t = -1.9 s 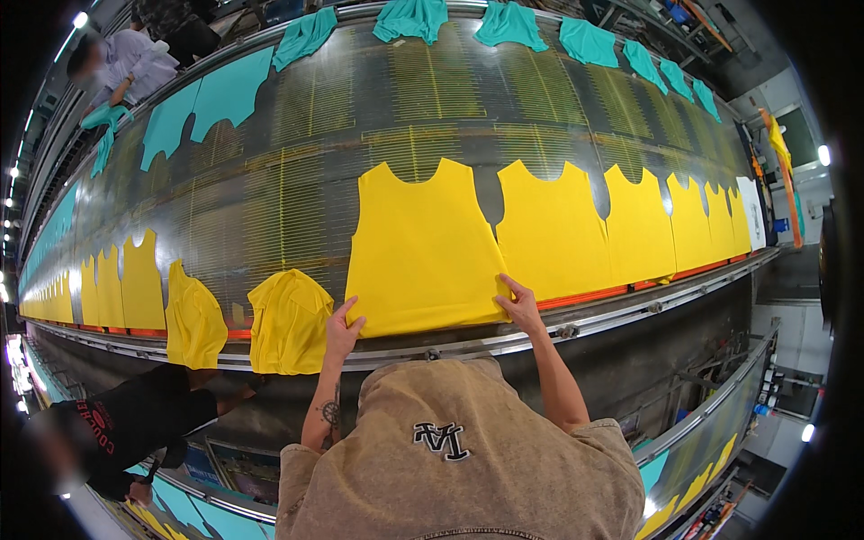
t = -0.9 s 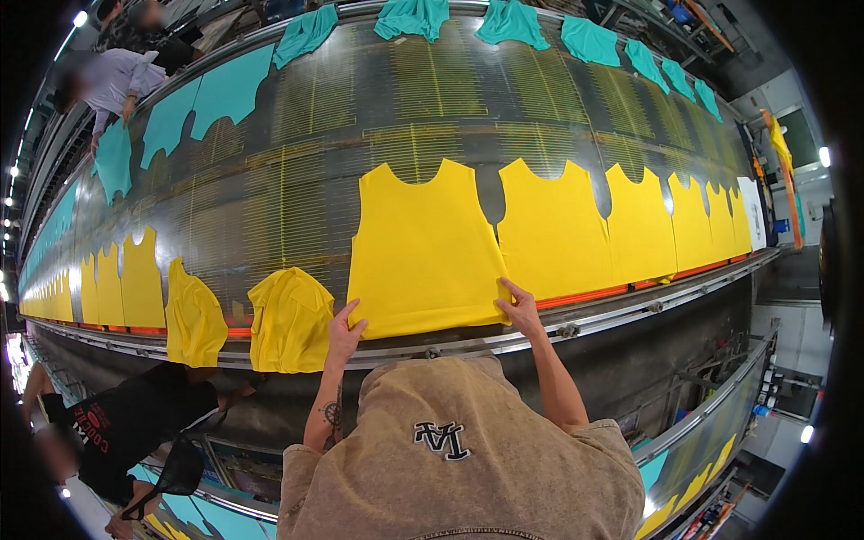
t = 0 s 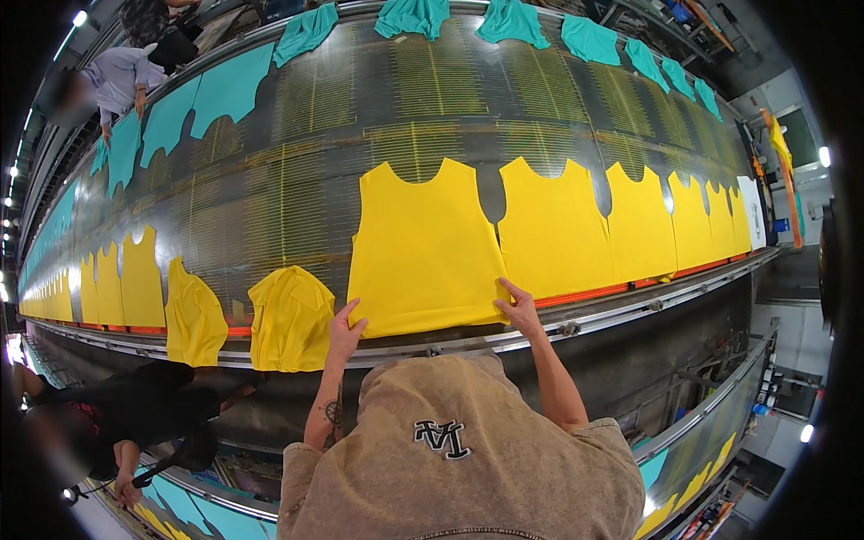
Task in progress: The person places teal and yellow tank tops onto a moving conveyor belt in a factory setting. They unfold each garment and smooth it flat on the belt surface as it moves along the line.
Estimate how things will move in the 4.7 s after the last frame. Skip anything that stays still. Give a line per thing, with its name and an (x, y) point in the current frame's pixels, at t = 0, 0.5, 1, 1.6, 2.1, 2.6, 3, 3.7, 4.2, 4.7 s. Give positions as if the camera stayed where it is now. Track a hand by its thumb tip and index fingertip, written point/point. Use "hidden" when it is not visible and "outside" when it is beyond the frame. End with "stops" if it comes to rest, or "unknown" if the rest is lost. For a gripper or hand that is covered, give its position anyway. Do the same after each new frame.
left hand: (366, 321)/(359, 300) (366, 320)/(360, 300) (366, 320)/(366, 311) (359, 323)/(355, 321) (352, 265)/(342, 261) (357, 260)/(347, 260) (355, 258)/(353, 258) (351, 261)/(349, 249) stops
right hand: (497, 302)/(499, 280) (497, 303)/(498, 282) (497, 304)/(498, 299) (503, 306)/(508, 304) (504, 248)/(508, 245) (494, 245)/(500, 246) (496, 241)/(500, 244) (497, 239)/(495, 238) stops

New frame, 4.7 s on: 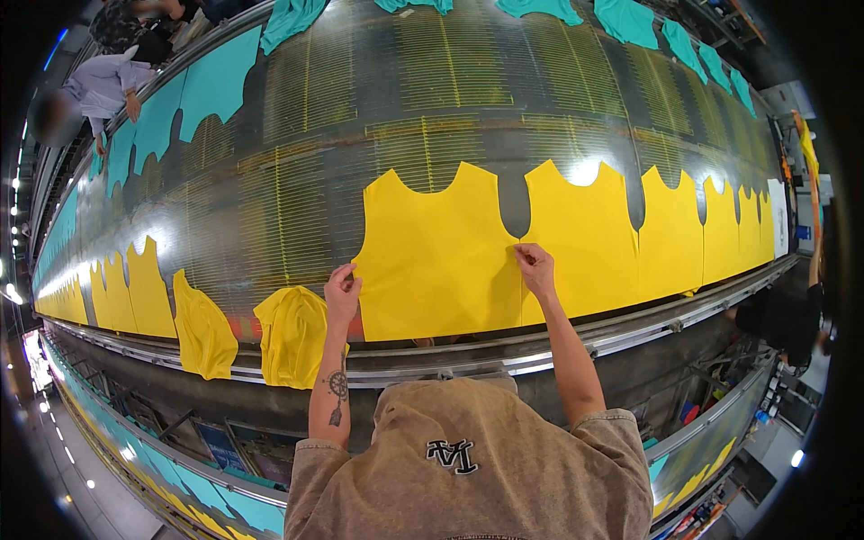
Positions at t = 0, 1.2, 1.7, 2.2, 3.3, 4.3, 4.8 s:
left hand: (359, 278)/(355, 264) (360, 276)/(356, 260) (360, 276)/(355, 260) (356, 302)/(351, 288) (369, 369)/(362, 358) (290, 359)/(284, 358) (280, 339)/(295, 337)
right hand: (517, 251)/(516, 248) (519, 252)/(517, 246) (519, 251)/(519, 245) (442, 261)/(434, 227) (442, 269)/(426, 244) (349, 352)/(372, 352) (370, 342)/(361, 330)

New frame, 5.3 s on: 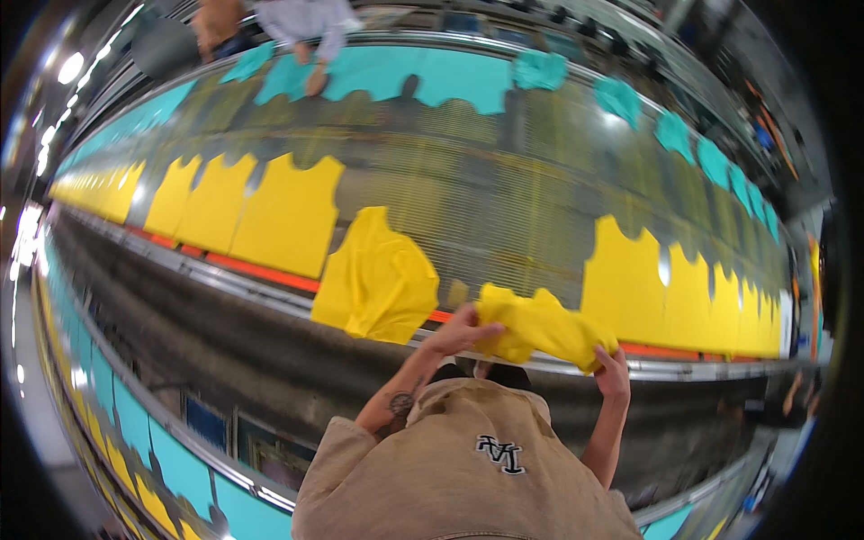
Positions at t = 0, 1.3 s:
yellow tank top: (543, 328) (567, 271)
left hand: (499, 329)/(507, 317) (447, 231)/(441, 206)
right hand: (599, 344)/(593, 337) (652, 283)/(660, 254)

